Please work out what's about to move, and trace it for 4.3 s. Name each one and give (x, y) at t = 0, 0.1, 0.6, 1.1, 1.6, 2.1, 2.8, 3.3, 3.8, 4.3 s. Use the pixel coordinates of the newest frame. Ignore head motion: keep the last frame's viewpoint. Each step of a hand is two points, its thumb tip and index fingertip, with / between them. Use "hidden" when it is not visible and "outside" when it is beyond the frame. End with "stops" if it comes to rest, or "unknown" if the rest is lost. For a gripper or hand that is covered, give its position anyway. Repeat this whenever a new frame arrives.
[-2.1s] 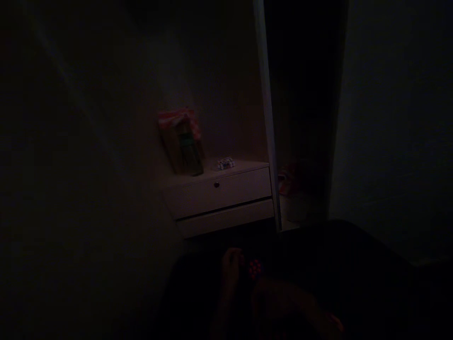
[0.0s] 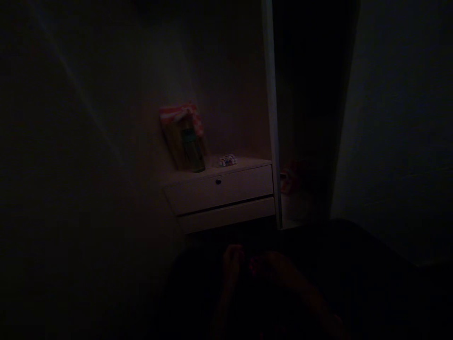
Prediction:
left hand: (241, 246)/(242, 249) (241, 246)/(242, 249) (241, 245)/(242, 249) (241, 246)/(243, 249) (241, 246)/(243, 249) (242, 245)/(243, 250) (242, 246)/(243, 249) (251, 247)/(253, 242) unknown
right hand: (262, 270)/(256, 268) (263, 269)/(257, 269) (261, 270)/(253, 253) (261, 273)/(253, 254) (262, 272)/(252, 254) (260, 271)/(253, 254) (258, 254)/(254, 248) (271, 234)/(267, 233) (286, 227)/(281, 226) (304, 220)/(298, 219)

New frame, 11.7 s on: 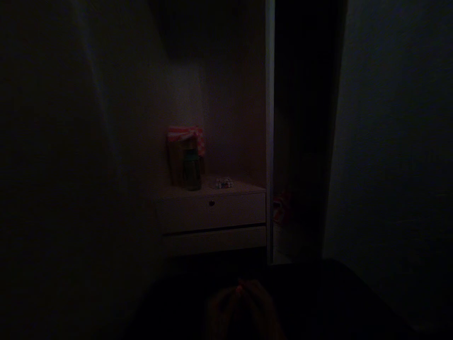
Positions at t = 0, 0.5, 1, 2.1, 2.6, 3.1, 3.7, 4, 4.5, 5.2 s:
small red patterned item: (240, 289) (237, 295) (237, 290) (237, 295) stops
left hand: (240, 290)/(242, 294) (238, 293)/(237, 299) (234, 288)/(236, 292) (237, 293)/(237, 295) (237, 290)/(238, 296) (236, 292)/(237, 296) (237, 291)/(238, 292) (238, 292)/(238, 296) (236, 292)/(236, 302) (239, 293)/(240, 296)
right hand: (244, 290)/(237, 284) (241, 295)/(235, 295) (240, 292)/(237, 286) (240, 294)/(239, 296) (240, 294)/(236, 292) (239, 295)/(236, 291) (242, 292)/(239, 287) (241, 294)/(236, 293) (240, 295)/(235, 295) (243, 292)/(239, 291)

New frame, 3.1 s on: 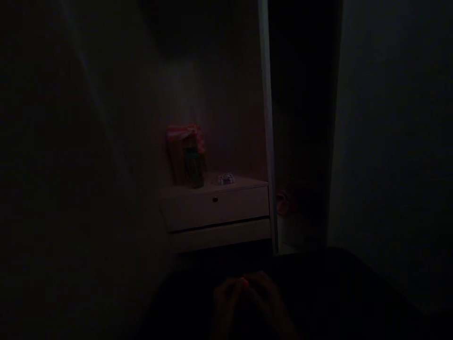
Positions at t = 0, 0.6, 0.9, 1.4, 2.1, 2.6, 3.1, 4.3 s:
left hand: (243, 281)/(245, 286) (245, 280)/(246, 282) (246, 282)/(246, 285) (243, 281)/(244, 291) (247, 282)/(248, 285) (244, 282)/(245, 287) (247, 282)/(248, 288) (245, 282)/(245, 295)

